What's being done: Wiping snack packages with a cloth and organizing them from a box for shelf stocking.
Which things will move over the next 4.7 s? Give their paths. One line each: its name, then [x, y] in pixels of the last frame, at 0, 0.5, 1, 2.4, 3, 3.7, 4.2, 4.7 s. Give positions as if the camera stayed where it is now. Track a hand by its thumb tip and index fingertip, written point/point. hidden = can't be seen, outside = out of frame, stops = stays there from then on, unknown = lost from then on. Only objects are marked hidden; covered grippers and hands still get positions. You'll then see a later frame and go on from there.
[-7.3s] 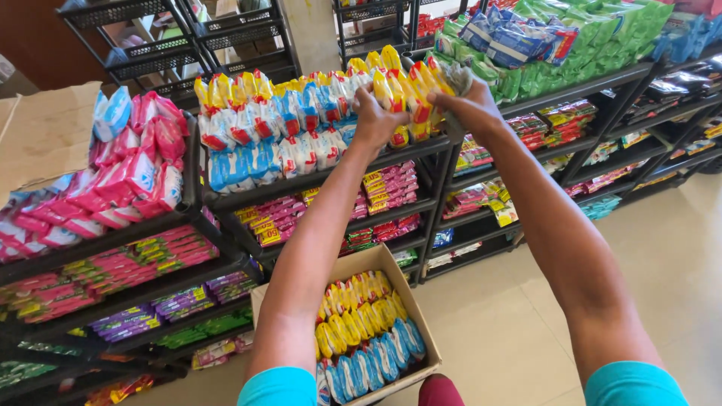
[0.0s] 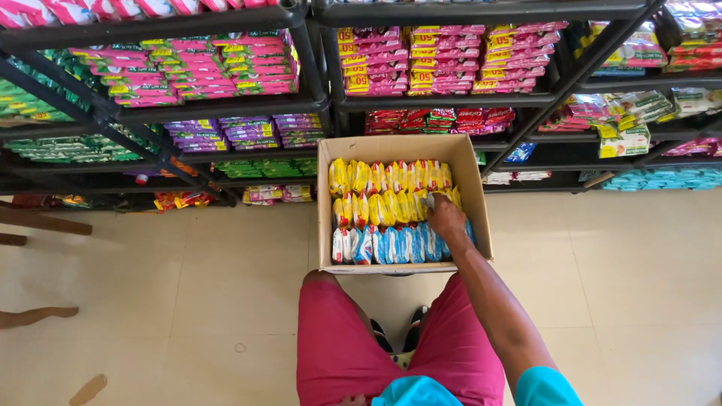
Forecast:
grey wiping cloth: [430, 201] [431, 201] [428, 201] [452, 218] [449, 220] [462, 200] [438, 202] [443, 171]
strip of blue and white snack packets: [434, 245] [434, 245] [434, 245] [434, 245] [445, 245] [441, 230] [414, 232] [400, 234]
right hand: [430, 210]/[434, 198] [431, 211]/[436, 199] [429, 211]/[433, 198] [452, 229]/[462, 216] [453, 231]/[459, 218] [462, 210]/[462, 192] [439, 213]/[438, 197] [449, 185]/[451, 175]

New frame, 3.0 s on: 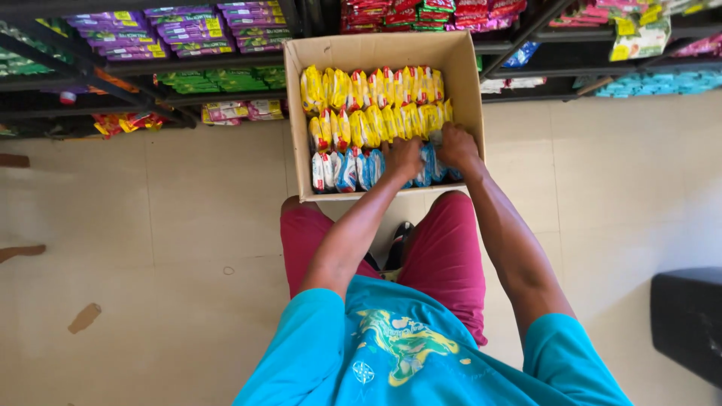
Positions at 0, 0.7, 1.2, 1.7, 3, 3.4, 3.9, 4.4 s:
grey wiping cloth: [437, 136] [454, 114] [426, 116] [433, 78] [350, 222] [346, 223] [335, 253] [336, 251]
strip of blue and white snack packets: [432, 165] [431, 151] [399, 154] [384, 156] [371, 190] [371, 194] stops
left hand: [422, 162]/[419, 146] [420, 125]/[407, 112] [365, 126]/[374, 134] [307, 151]/[332, 149] [310, 233]/[343, 222] [312, 236]/[346, 225] [308, 242]/[338, 236] [313, 239]/[343, 226]
right hand: [440, 149]/[448, 134] [455, 126]/[455, 104] [428, 129]/[427, 110] [440, 95]/[442, 83] [345, 229]/[357, 197] [345, 242]/[346, 213] [331, 276]/[327, 249] [335, 277]/[329, 251]

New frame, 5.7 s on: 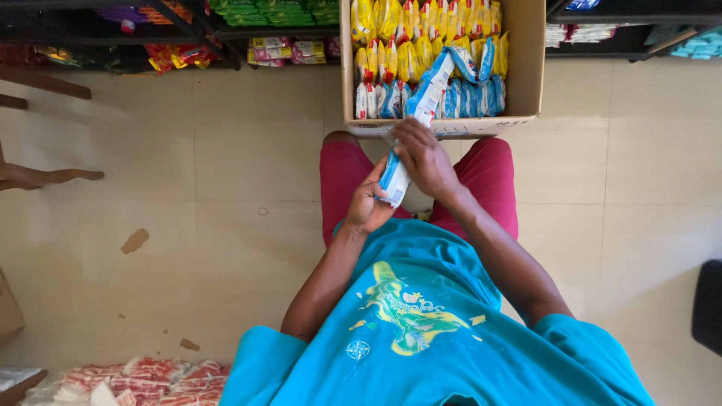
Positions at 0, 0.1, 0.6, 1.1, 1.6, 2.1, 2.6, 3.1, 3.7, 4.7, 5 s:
grey wiping cloth: [394, 136] [400, 121] [384, 145] [382, 150] [395, 123] [412, 108] [372, 167] [376, 169] [443, 119] [446, 168] [441, 181]
strip of blue and white snack packets: [422, 105] [425, 101] [416, 110] [421, 107] [424, 99] [408, 145] [417, 113] [419, 113] [423, 138] [432, 121] [432, 124]
left hand: [385, 198]/[391, 150] [385, 198]/[391, 149] [383, 197]/[388, 151] [389, 189]/[390, 152] [388, 193]/[392, 143] [386, 192]/[391, 144] [376, 186]/[380, 157] [378, 175]/[388, 146] [388, 180]/[409, 116] [433, 104]/[421, 112] [439, 89]/[412, 118]
right hand: [393, 149]/[391, 134] [399, 129]/[398, 118] [387, 166]/[382, 155] [383, 167]/[381, 144] [395, 131]/[397, 115] [404, 108]/[403, 100] [386, 182]/[371, 170] [385, 186]/[377, 173] [448, 122]/[439, 108] [438, 154]/[435, 137] [430, 164]/[432, 156]

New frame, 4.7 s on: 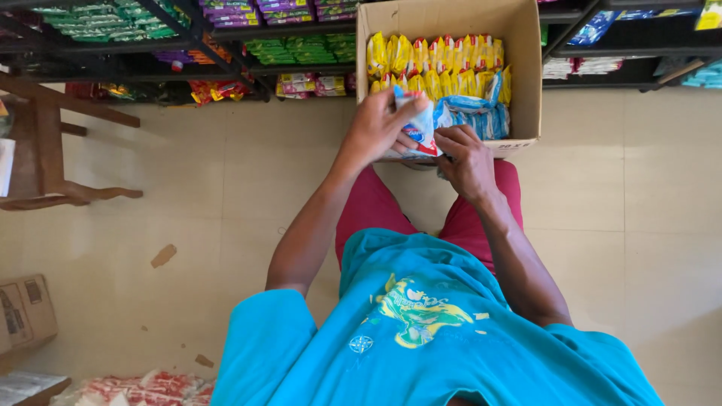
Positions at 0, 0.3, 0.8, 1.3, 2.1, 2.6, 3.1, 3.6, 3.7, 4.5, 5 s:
grey wiping cloth: [442, 167] [439, 181] [424, 186] [411, 153] [440, 128] [423, 149] [431, 136] [434, 121] [448, 124] [430, 142] [424, 129]
strip of blue and white snack packets: [426, 122] [430, 129] [421, 129] [425, 115] [423, 145] [427, 114] [424, 122] [423, 149] [425, 138] [429, 119] [421, 156]
left hand: [423, 101]/[416, 113] [434, 98]/[413, 125] [401, 138]/[417, 138] [409, 148]/[425, 150] [411, 145]/[424, 145] [407, 150]/[420, 146] [412, 156]/[419, 154] [413, 149]/[425, 146] [412, 146]/[426, 145] [401, 146]/[425, 150] [414, 154]/[425, 157]
right hand: [436, 155]/[432, 139] [429, 165]/[430, 157] [418, 176]/[413, 169] [395, 167]/[404, 136] [454, 114]/[442, 105] [407, 162]/[414, 132] [422, 134]/[423, 117] [435, 121]/[432, 109] [444, 122]/[442, 105] [423, 143]/[423, 124] [427, 119]/[421, 115]

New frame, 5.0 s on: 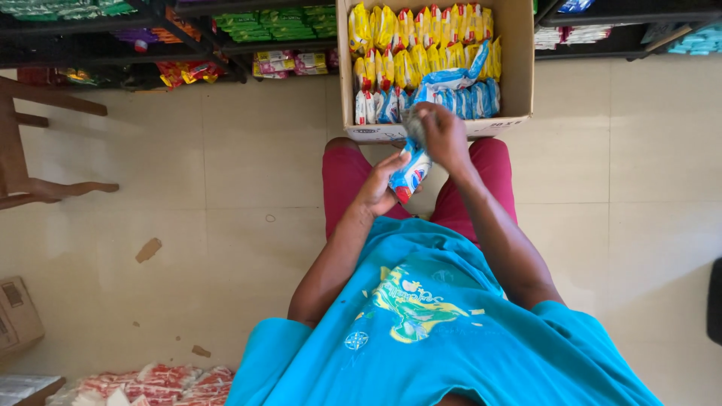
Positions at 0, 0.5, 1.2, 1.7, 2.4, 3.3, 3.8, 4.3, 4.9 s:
grey wiping cloth: [416, 124] [421, 143] [441, 144] [445, 172] [612, 2] [452, 69] [463, 76] [421, 80] [454, 64]
strip of blue and white snack packets: [414, 152] [415, 117] [415, 122] [425, 124] [508, 44] [422, 87] [416, 110] [405, 127] [395, 88]
left hand: [407, 151]/[418, 153] [404, 159]/[410, 149] [407, 155]/[412, 137] [391, 140]/[408, 134] [472, 97]/[477, 74] [397, 66]/[439, 65] [387, 93]/[415, 88] [389, 110]/[415, 98] [362, 80]/[391, 61]
right hand: [419, 113]/[413, 108] [417, 143]/[412, 122] [434, 143]/[432, 121] [438, 152]/[454, 130] [557, 20]/outside [423, 134]/[425, 101] [507, 51]/[481, 35] [422, 101]/[420, 62] [476, 50]/[470, 19]

